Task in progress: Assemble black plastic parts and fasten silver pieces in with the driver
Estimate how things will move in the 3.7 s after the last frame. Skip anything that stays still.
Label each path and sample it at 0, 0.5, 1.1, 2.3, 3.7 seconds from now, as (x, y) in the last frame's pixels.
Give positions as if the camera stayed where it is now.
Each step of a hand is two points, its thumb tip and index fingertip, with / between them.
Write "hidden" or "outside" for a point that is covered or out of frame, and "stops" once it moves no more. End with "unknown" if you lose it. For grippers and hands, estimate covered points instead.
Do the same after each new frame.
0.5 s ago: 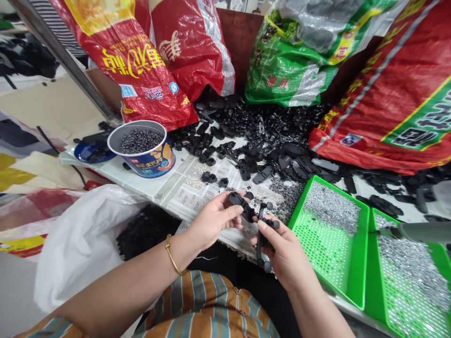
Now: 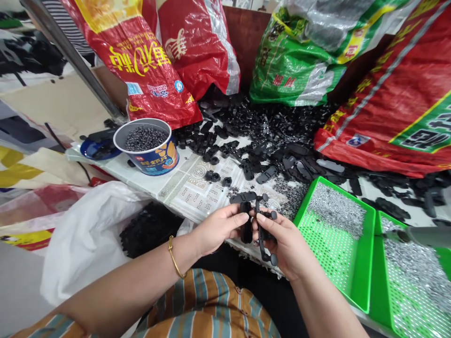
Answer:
black plastic housing piece: (246, 223) (244, 224) (247, 220) (248, 224) (236, 199)
black plastic bracket with round knobs: (262, 231) (261, 233) (258, 230) (255, 230) (244, 207)
left hand: (251, 216)/(255, 216) (252, 219)/(257, 217) (253, 213)/(257, 211) (253, 215)/(257, 214) (244, 205)/(239, 190)
right hand: (257, 214)/(253, 214) (254, 215)/(252, 217) (254, 215)/(257, 210) (252, 218)/(258, 211) (273, 180)/(265, 179)

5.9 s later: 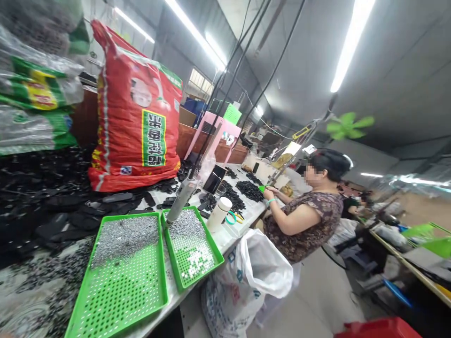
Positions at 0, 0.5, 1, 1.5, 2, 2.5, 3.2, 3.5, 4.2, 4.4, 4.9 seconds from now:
grey electric screwdriver: (182, 198) (182, 198) (182, 198) (182, 198) (182, 198) (182, 198) (182, 198) (182, 198) (182, 198) (193, 191) (186, 218)

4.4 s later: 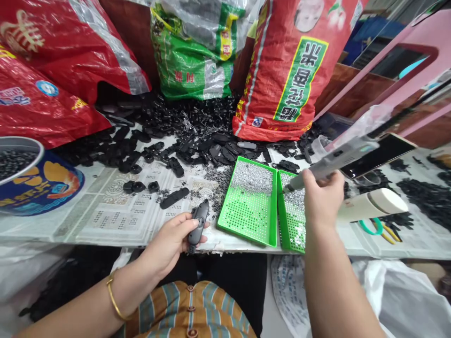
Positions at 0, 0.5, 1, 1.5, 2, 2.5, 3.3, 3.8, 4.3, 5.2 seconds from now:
flat black oblong cover plate: (199, 223) (202, 219) (202, 219) (203, 219) (201, 220) (202, 219) (201, 222) (199, 233) (201, 232) (203, 234)
grey electric screwdriver: (337, 161) (324, 189) (309, 184) (307, 193) (266, 189) (255, 192) (312, 195) (305, 182) (310, 184) (254, 185)
left hand: (200, 220)/(199, 223) (203, 218)/(201, 222) (204, 217)/(203, 222) (205, 218)/(202, 221) (204, 219)/(201, 222) (205, 218)/(203, 222) (206, 218)/(204, 211) (204, 219)/(202, 218) stops
right hand: (305, 169)/(319, 166) (304, 191)/(287, 182) (290, 185)/(279, 181) (310, 190)/(280, 181) (260, 190)/(237, 182) (240, 197)/(226, 198) (323, 195)/(291, 178) (287, 183)/(276, 177) (296, 184)/(281, 176) (247, 188)/(226, 184)

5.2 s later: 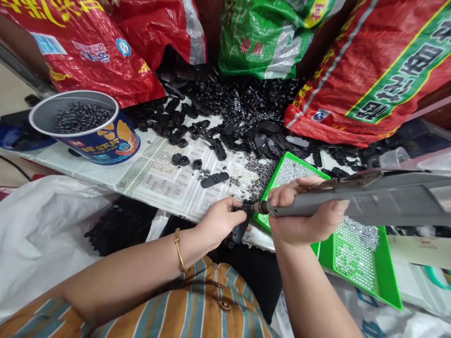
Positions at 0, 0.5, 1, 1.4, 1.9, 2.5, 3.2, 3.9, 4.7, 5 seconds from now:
black plastic housing piece: (241, 223) (239, 223) (251, 204) (280, 201) (261, 198) (255, 202) (256, 210) (252, 213) (260, 211) (274, 221)
flat black oblong cover plate: (242, 224) (240, 225) (251, 204) (280, 201) (261, 198) (255, 202) (256, 210) (252, 213) (260, 211) (274, 221)
grey electric screwdriver: (366, 198) (355, 214) (347, 178) (374, 184) outside (396, 204) (403, 219) (386, 215) outside outside
left hand: (247, 214)/(244, 206) (250, 213)/(245, 208) (259, 195)/(257, 186) (266, 214)/(261, 208) (251, 206)/(245, 209) (246, 208)/(240, 210) (251, 214)/(248, 215) (250, 216)/(247, 217) (254, 215)/(250, 216) (256, 218)/(251, 221)
right hand: (346, 198)/(304, 184) (319, 213)/(287, 203) (297, 186)/(298, 185) (302, 185)/(308, 183) (443, 220)/(392, 196) (378, 199)/(352, 189) outside/(366, 185) (395, 222)/(326, 202) unknown

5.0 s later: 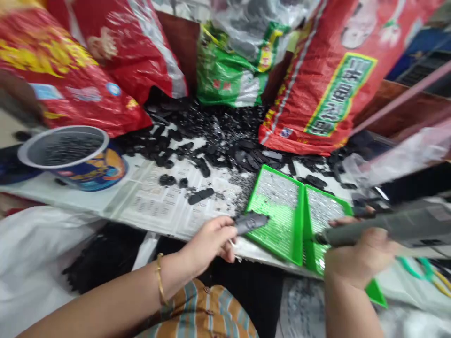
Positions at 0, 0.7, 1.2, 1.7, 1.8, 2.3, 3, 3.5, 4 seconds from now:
black plastic housing piece: (248, 223) (234, 224) (156, 204) (168, 204) (170, 204) (176, 211) (176, 214) (176, 213) (180, 214)
flat black oblong cover plate: (248, 223) (234, 224) (157, 203) (170, 203) (172, 203) (177, 211) (177, 214) (177, 212) (182, 214)
small black round socket piece: (183, 183) (183, 183) (184, 190) (184, 198) (186, 200) (191, 205) (192, 211) stops
grey electric screwdriver: (395, 228) (291, 192) stops
left hand: (232, 224)/(229, 227) (220, 240)/(221, 229) (153, 199)/(160, 202) (167, 202)/(171, 186) (171, 204)/(172, 185) (177, 204)/(181, 194) (175, 206)/(183, 200) (180, 209)/(184, 198) (181, 206)/(184, 198)
right hand: (375, 224)/(367, 210) (249, 210)/(246, 201) (179, 179)/(168, 175) (181, 203)/(177, 193) (182, 204)/(181, 195) (183, 211)/(187, 200) (188, 217)/(186, 205) (187, 219)/(182, 199) (185, 214)/(194, 210)

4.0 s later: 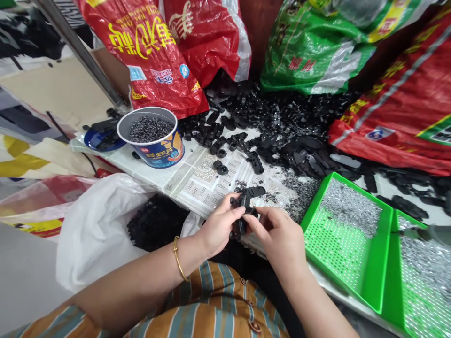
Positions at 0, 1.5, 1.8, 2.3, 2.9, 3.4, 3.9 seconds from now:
black plastic housing piece: (241, 214) (288, 244) (282, 242) (279, 239) (289, 242) (291, 242) (286, 241)
flat black oblong cover plate: (242, 214) (289, 245) (282, 242) (279, 239) (289, 242) (292, 242) (287, 241)
small black round socket piece: (250, 214) (272, 232) (266, 229) (264, 228) (272, 231) (284, 234) (282, 234)
grey electric screwdriver: (431, 235) hidden hidden outside hidden outside outside
left hand: (246, 207)/(246, 198) (299, 239)/(295, 243) (290, 237)/(288, 237) (285, 236)/(286, 236) (298, 238)/(292, 242) (302, 242)/(291, 243) (293, 232)/(289, 238)

